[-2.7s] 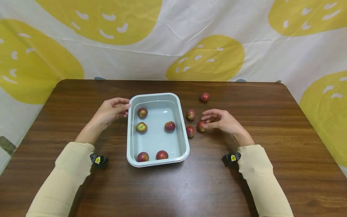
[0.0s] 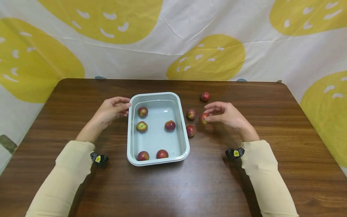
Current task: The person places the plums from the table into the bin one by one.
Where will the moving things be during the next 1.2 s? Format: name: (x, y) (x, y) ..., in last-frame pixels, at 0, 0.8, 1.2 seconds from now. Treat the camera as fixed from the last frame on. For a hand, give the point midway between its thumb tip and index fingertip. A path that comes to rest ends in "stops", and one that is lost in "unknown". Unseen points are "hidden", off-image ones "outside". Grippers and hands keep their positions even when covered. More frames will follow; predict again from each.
red and yellow plum: (204, 119) (202, 110) (199, 106)
right hand: (207, 114) (204, 105) (201, 102)

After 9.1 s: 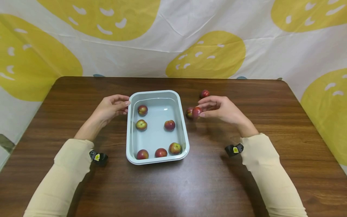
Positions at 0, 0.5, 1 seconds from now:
red plum: (197, 113) (198, 105) (195, 100)
right hand: (201, 110) (202, 102) (199, 97)

